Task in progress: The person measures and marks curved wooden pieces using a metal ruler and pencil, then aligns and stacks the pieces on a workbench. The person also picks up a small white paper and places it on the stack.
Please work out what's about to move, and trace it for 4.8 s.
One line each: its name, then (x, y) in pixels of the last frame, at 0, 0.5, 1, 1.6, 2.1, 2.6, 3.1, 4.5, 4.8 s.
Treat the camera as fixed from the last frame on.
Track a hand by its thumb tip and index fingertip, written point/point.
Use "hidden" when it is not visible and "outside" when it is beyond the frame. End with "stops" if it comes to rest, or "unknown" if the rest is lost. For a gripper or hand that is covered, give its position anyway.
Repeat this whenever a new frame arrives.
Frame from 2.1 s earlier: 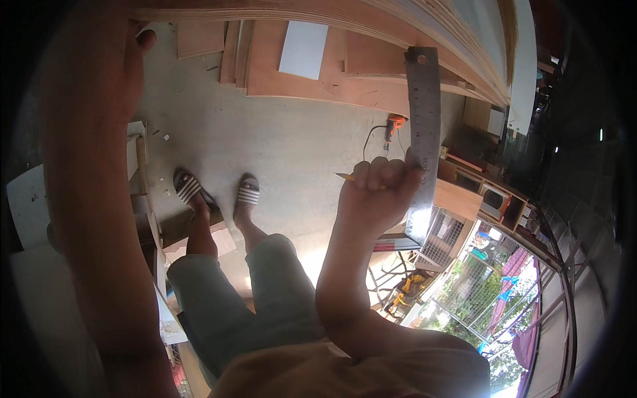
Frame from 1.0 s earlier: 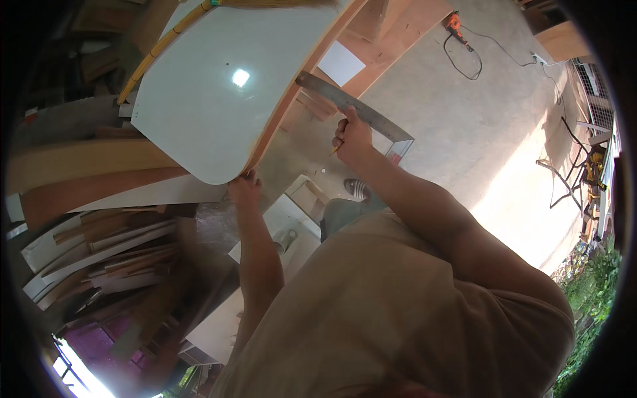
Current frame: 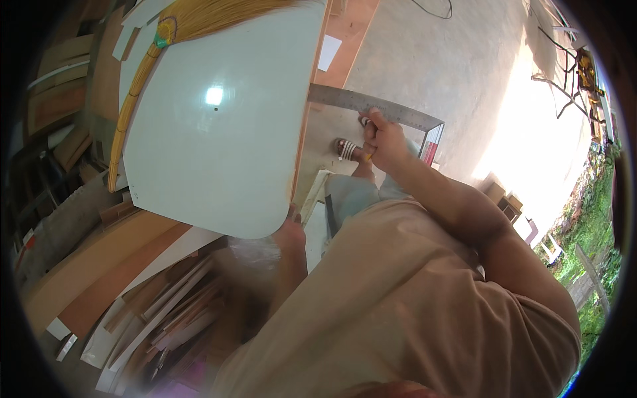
metal try square ruler: (383, 108) (385, 110) (387, 107) (215, 23) (193, 274) (253, 242) (264, 234) (266, 234) (282, 235)
yellow pencil: (368, 157) (369, 158) (371, 158) (294, 59) (183, 262) (214, 251) (241, 242) (244, 246) hidden
left hand: (266, 213)/(274, 204) (267, 215)/(275, 206) (280, 208)/(278, 203) (281, 185)/(278, 189) (264, 189)/(275, 193) (264, 187)/(273, 186) (263, 194)/(274, 190) (263, 194)/(288, 204) (266, 189)/(288, 190)
right hand: (373, 109)/(364, 117) (374, 111)/(366, 121) (379, 110)/(374, 122) (230, 10)/(223, 24) (184, 285)/(184, 284) (252, 252)/(248, 253) (264, 245)/(260, 244) (270, 249)/(265, 248) (287, 249)/(284, 245)

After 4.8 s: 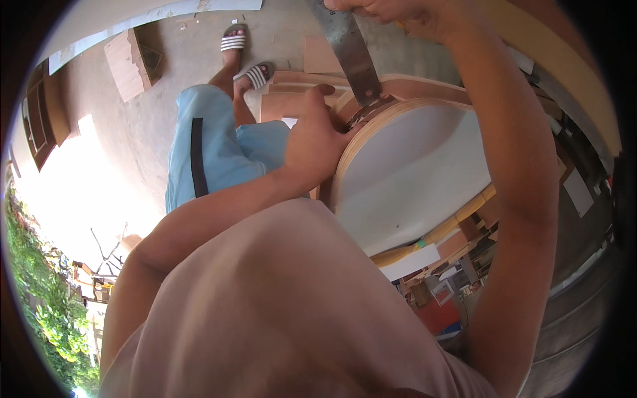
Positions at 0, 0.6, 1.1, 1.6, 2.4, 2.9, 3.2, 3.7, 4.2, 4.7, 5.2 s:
metal try square ruler: (344, 40) (254, 50) (249, 55) (250, 54) (253, 60) (249, 60) (284, 45) (423, 27) (469, 228) (403, 218) (397, 217)
yellow pencil: hidden hidden hidden hidden hidden hidden hidden (468, 37) (442, 245) (378, 233) (271, 256)
left hand: (364, 125)/(326, 93) (366, 125)/(345, 108) (356, 122)/(337, 110) (355, 123)/(335, 109) (356, 121)/(335, 107) (356, 122)/(337, 108) (361, 124)/(337, 112) (364, 127)/(337, 114) (360, 120)/(381, 77) (358, 111)/(378, 93) (358, 97)/(383, 82)
right hand: (332, 2)/(336, 3) (273, 58)/(267, 50) (278, 45)/(274, 49) (272, 42)/(267, 37) (274, 40)/(263, 37) (274, 47)/(265, 47) (285, 28)/(277, 27) outside (452, 211)/(449, 194) (392, 212)/(394, 206) (291, 255)/(303, 250)

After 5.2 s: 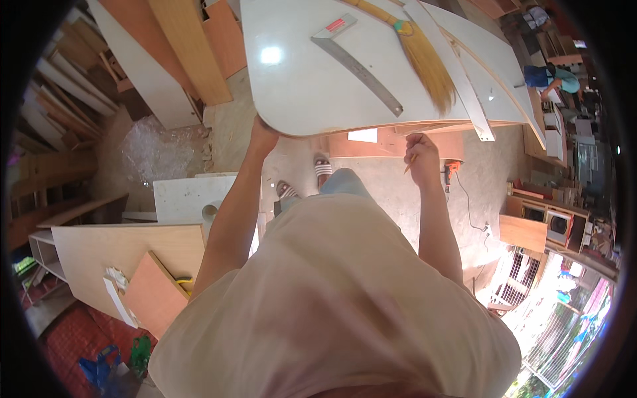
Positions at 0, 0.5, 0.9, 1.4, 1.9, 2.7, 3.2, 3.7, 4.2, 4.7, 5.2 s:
yellow pencil: (409, 165) hidden hidden hidden (417, 255) (408, 301) hidden hidden hidden (476, 235) (395, 239)
left hand: (282, 120)/(270, 105) (268, 154)/(262, 154) (325, 196)/(319, 184) (279, 241)/(274, 239) (312, 178)/(307, 176) (450, 221)/(448, 212) (461, 223)/(458, 215) (519, 246)/(517, 241) (444, 250)/(438, 251) (464, 254)/(458, 248) (400, 240)/(396, 235)
right hand: (410, 148)/(406, 137) (416, 170)/(415, 161) (431, 176)/(427, 166) (414, 209)/(409, 207) (416, 259)/(414, 258) (405, 303)/(405, 300) (400, 310)/(397, 311) (471, 295)/(469, 294) (511, 257)/(510, 258) (477, 234)/(479, 230) (425, 232)/(425, 229)

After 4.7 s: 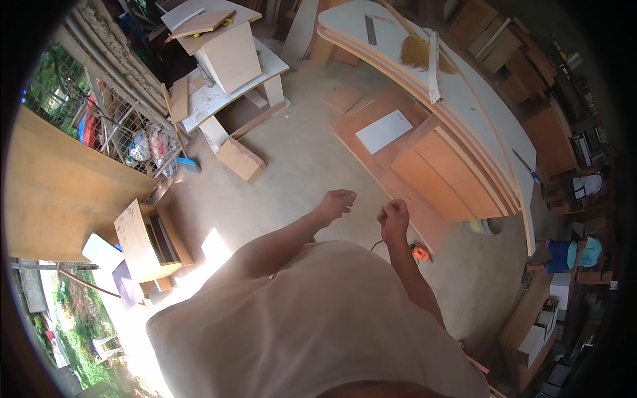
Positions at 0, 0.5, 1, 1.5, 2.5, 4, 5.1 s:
yellow pencil: (384, 207) (312, 97) (328, 55) (333, 46) stops
left hand: (354, 196)/(354, 198) (314, 99)/(315, 100) (330, 54)/(329, 55) (335, 44)/(334, 46) stops
right hand: (386, 206)/(391, 205) (334, 101)/(335, 95) (340, 23)/(340, 21) stops

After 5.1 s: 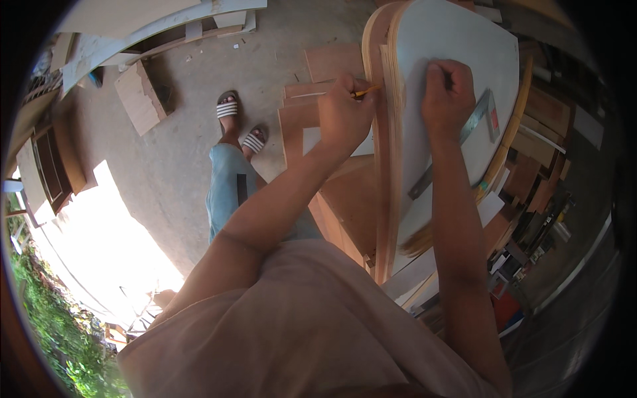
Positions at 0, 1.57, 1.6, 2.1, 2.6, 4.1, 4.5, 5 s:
yellow pencil: (364, 92) (358, 36) (357, 38) (365, 39) (366, 32) (384, 13) (400, 5) (394, 7)
left hand: (375, 92)/(365, 89) (365, 43)/(356, 39) (365, 43)/(356, 39) (371, 44)/(362, 37) (372, 38)/(363, 32) (386, 19)/(378, 17) (399, 11)/(393, 9) (392, 13)/(385, 11)
right hand: (434, 67)/(434, 66) (433, 83)/(433, 78) (433, 84)/(433, 78) (433, 90)/(437, 82) stops

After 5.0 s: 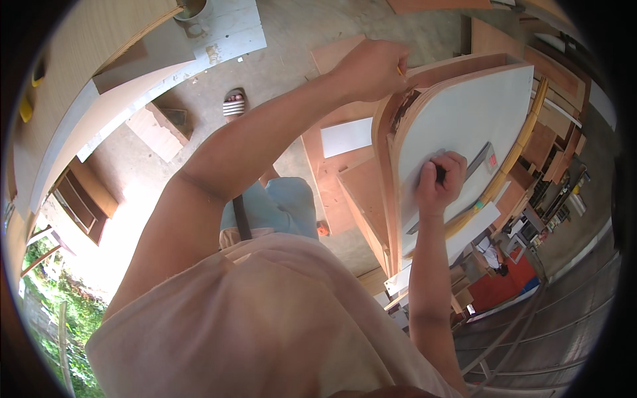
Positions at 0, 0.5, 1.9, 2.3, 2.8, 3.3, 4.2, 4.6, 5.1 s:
yellow pencil: (402, 72) (398, 75) (375, 103) (374, 114) (373, 123) (372, 117) (375, 139) (376, 139) (378, 147)
left hand: (400, 80)/(393, 75) (398, 83)/(391, 77) (382, 110)/(371, 107) (382, 119)/(369, 116) (380, 129)/(370, 126) (378, 123)/(370, 119) (379, 142)/(373, 138) (380, 142)/(373, 136) (381, 149)/(373, 143)
right hand: (431, 163)/(435, 159) (431, 162)/(435, 158) (435, 149)/(437, 149) (436, 144)/(437, 145) stops

